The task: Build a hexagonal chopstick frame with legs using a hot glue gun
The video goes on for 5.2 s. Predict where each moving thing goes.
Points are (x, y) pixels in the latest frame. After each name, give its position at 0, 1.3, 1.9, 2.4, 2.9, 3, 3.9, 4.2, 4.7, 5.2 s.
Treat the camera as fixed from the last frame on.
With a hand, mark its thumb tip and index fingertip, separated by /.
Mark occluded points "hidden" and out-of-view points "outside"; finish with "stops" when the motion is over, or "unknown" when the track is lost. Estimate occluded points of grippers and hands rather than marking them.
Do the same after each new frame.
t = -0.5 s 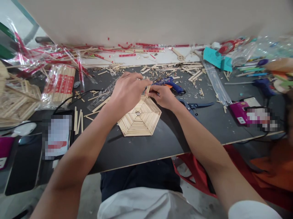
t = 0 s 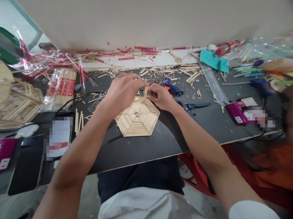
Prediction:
left hand: (134, 87)/(147, 85) (111, 73)/(109, 73) (126, 80)/(130, 80) unknown
right hand: (145, 96)/(147, 96) (145, 91)/(148, 95) (144, 93)/(148, 97) (148, 90)/(148, 81) (151, 88)/(150, 81) (152, 88)/(150, 81) (157, 87)/(146, 85) (158, 86)/(147, 84) (163, 81)/(159, 77) (160, 85)/(158, 85)

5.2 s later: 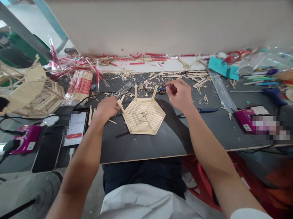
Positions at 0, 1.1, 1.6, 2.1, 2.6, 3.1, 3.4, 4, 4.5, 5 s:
blue hot glue gun: (165, 89) (165, 89) (165, 89) (165, 89) (165, 89) (170, 89) (170, 90) (174, 84) (167, 84) (164, 84)
short chopstick leg piece: hidden (115, 96) (118, 93) (116, 99) (115, 103) (123, 92) (124, 93) (107, 88) stops
right hand: (168, 88)/(165, 88) (160, 103)/(163, 108) (165, 128)/(159, 111) (164, 112)/(160, 108) (162, 107)/(156, 107) (172, 91)/(173, 89) (168, 94)/(178, 89) (173, 92)/(180, 85) (166, 91)/(170, 88) (164, 92)/(167, 89)

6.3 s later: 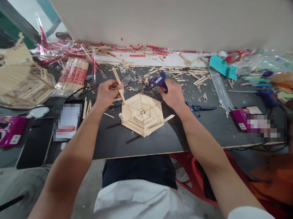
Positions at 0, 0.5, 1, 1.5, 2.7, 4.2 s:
blue hot glue gun: (158, 81) (158, 81) (158, 81) (158, 80) (160, 80) (174, 86)
short chopstick leg piece: (118, 79) (118, 79) (118, 79) (118, 79) (118, 79) (130, 84)
left hand: (123, 87)/(122, 85) (125, 87)/(122, 86) (125, 88)/(122, 86) (125, 87)/(122, 87) (125, 88)/(122, 87) (130, 91)/(130, 91)
right hand: (161, 89)/(160, 81) (162, 90)/(159, 80) (163, 90)/(160, 80) (163, 89)/(160, 80) (162, 89)/(161, 82) (129, 85)/(128, 78)

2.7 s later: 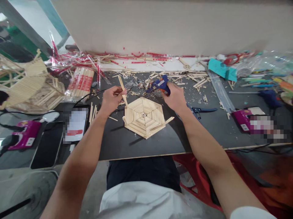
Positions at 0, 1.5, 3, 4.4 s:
blue hot glue gun: (160, 85) (169, 85) stops
short chopstick leg piece: (122, 85) (133, 89) (143, 92) (142, 91)
left hand: (128, 93)/(125, 92) (133, 96)/(133, 96) (133, 100)/(131, 100) (132, 101)/(131, 100)
right hand: (163, 92)/(162, 86) (132, 90)/(131, 84) (139, 89)/(141, 91) (141, 88)/(142, 90)

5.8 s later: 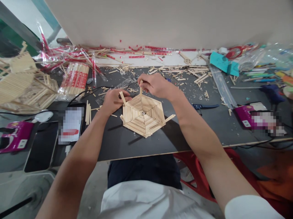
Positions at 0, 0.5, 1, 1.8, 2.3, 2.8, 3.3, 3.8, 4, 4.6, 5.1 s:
left hand: (130, 98)/(129, 98) (130, 98)/(129, 97) (131, 99)/(129, 97) (131, 99)/(129, 97) (130, 99)/(129, 97) (130, 99)/(129, 98) (130, 99)/(129, 97) (131, 99)/(129, 98) (130, 98)/(129, 97) (130, 99)/(129, 98) (119, 97)/(123, 95)
right hand: (140, 84)/(139, 87) (139, 86)/(141, 86) (136, 83)/(140, 82) (139, 84)/(139, 85) (137, 84)/(139, 85) (139, 81)/(142, 79) (144, 72)/(153, 73) (142, 79)/(141, 79) (139, 85)/(137, 83) (141, 82)/(137, 76) (177, 108)/(175, 101)

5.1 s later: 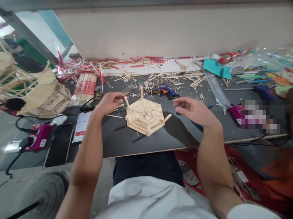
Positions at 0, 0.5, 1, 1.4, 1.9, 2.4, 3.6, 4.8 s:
short chopstick leg piece: (142, 93) (139, 94) (129, 100) (126, 100) stops
short chopstick leg piece: (119, 106) (119, 106) (119, 106) (119, 106) hidden hidden (119, 106) (107, 97)
left hand: (123, 101)/(126, 99) (124, 116)/(126, 108) (129, 129)/(125, 120) (120, 108)/(120, 105) (123, 100)/(120, 91) (124, 101)/(125, 95) (120, 108)/(120, 107) (110, 92)/(108, 94)
right hand: (174, 109)/(172, 103) (163, 125)/(163, 119) (164, 114)/(164, 112) (162, 113)/(161, 112) (170, 94)/(168, 94) (172, 96)/(169, 96) (161, 95)/(167, 90) (162, 94)/(164, 90)

